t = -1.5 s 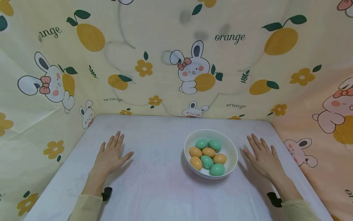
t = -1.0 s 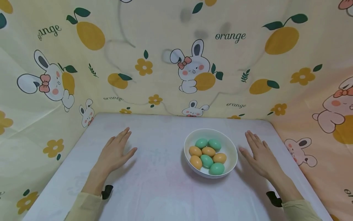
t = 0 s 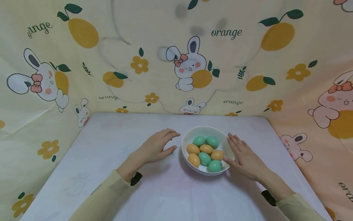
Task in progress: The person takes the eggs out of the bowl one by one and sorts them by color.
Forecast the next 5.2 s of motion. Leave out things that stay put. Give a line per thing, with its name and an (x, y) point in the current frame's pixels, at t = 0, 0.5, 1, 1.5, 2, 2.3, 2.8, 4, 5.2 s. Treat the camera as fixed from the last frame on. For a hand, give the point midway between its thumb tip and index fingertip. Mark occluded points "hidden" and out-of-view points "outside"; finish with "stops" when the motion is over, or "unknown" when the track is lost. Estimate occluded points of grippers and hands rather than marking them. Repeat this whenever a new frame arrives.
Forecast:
orange egg: (194, 160) (194, 160) (194, 160) (196, 161) (196, 162) (196, 162) (197, 156) (158, 138) (126, 144)
left hand: (181, 142) (197, 150) (200, 159) (201, 161) (201, 162) (201, 161) (201, 155) (165, 136) (133, 141)

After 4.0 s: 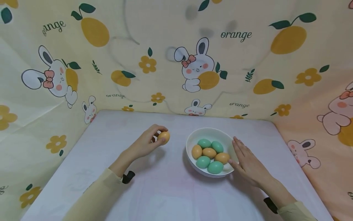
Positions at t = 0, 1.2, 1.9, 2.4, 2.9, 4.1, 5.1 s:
orange egg: (164, 138) (131, 142) stops
left hand: (171, 135) (138, 139) (138, 138) (136, 137) (137, 132) (200, 139) (216, 152)

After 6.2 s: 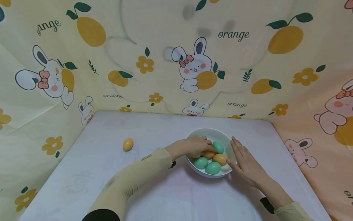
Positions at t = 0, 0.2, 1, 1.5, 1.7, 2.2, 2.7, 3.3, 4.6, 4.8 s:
orange egg: (208, 154) (209, 153) (210, 148) (200, 140) (191, 137) (170, 138) (153, 141) (144, 143) (138, 144) (138, 144)
left hand: (215, 154) (215, 153) (215, 148) (205, 140) (195, 137) (175, 138) (158, 142) (149, 143) (143, 144) (143, 143)

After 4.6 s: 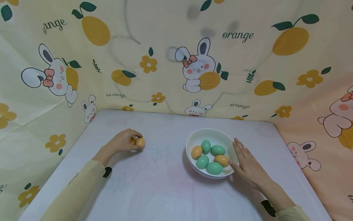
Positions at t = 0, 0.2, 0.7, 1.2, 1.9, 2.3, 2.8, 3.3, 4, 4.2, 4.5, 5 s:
orange egg: (197, 152) (197, 152) (197, 152) (197, 152) (197, 152) (197, 152) (197, 152) (198, 152) (198, 151) (198, 150) (200, 148) (201, 144)
left hand: (145, 143) (145, 143) (145, 142) (149, 137) (177, 137) (196, 142) (204, 148) (203, 153) (203, 153) (203, 152) (205, 150) (207, 145)

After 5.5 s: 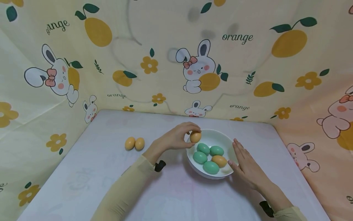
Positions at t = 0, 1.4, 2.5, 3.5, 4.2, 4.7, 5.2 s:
orange egg: (195, 136) (156, 137) (149, 143) stops
left hand: (201, 139) (161, 138) (155, 144) (154, 146) (157, 141) (173, 135) (196, 141)

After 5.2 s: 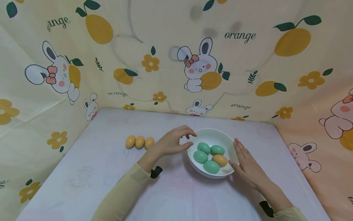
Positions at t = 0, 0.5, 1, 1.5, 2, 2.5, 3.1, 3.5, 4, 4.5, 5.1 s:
orange egg: (220, 160) (220, 160) (220, 160) (220, 160) (221, 161) (221, 160) (221, 156) (219, 151) (207, 144) (189, 138) (170, 135)
left hand: (197, 141) (217, 151) (225, 156) (227, 159) (226, 162) (226, 162) (225, 156) (223, 152) (213, 146) (195, 139) (175, 136)

